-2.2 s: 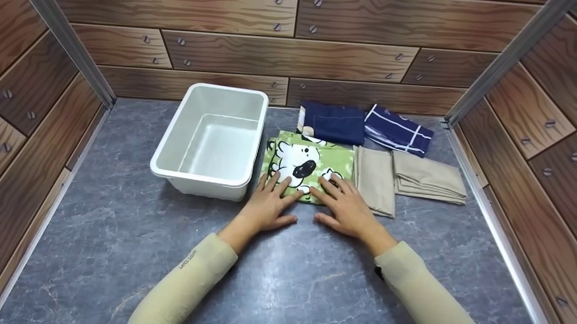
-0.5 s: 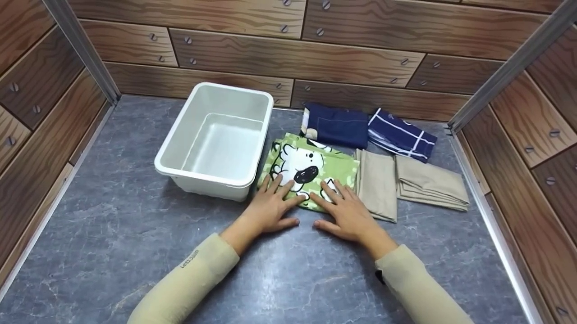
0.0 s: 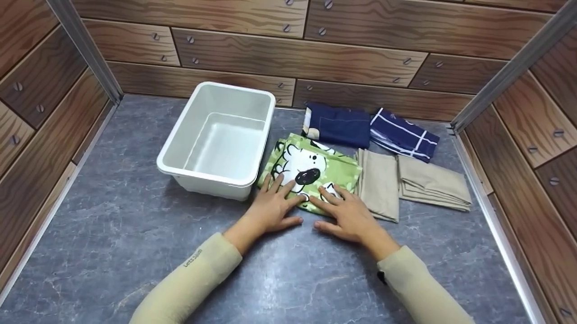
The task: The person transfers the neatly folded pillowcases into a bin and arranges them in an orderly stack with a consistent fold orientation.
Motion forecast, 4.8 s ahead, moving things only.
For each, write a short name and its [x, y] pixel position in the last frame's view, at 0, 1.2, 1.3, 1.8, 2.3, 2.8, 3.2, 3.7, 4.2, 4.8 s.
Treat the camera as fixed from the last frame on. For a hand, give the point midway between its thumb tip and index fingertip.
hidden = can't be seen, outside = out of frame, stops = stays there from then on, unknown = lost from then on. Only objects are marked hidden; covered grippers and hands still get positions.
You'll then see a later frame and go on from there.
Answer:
green cartoon dog pillowcase: [310, 175] [308, 179] [308, 179] [308, 179] [308, 180] [308, 182] stops

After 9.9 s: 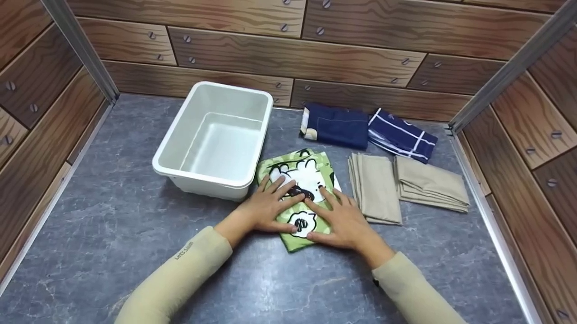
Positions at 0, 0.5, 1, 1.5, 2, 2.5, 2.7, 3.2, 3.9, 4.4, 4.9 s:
green cartoon dog pillowcase: [300, 196] [300, 196] [301, 196] [301, 198] [301, 198] [301, 200] [301, 201] [301, 203] [303, 206] stops

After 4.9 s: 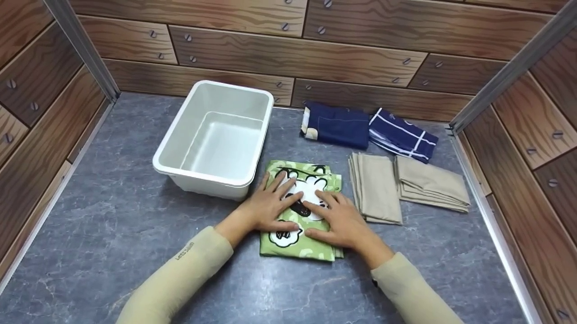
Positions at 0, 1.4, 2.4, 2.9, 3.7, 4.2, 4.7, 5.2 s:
green cartoon dog pillowcase: [301, 209] [303, 208] [303, 200] [302, 194] [305, 195] [306, 194] [300, 189] [301, 188]
right hand: [313, 218] [319, 213] [320, 222] [323, 218] [320, 237] [321, 240] [327, 222] [316, 232]

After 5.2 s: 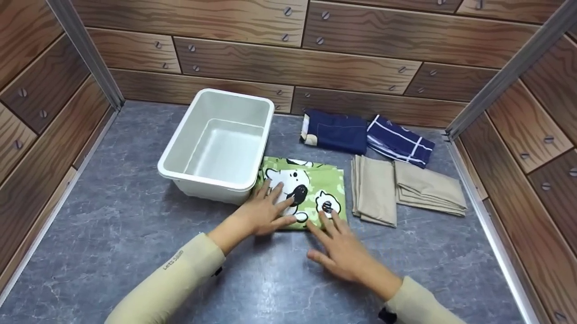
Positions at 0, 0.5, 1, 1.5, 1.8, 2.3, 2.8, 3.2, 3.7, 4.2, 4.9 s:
left hand: [303, 211] [303, 218] [310, 213] [305, 214] [310, 223] [304, 208] [303, 201] [289, 190] [287, 188] [285, 180] [283, 180]
right hand: [316, 236] [326, 222] [317, 228] [317, 228] [326, 215] [317, 231] [304, 231] [299, 222] [292, 225] [350, 188] [360, 191]

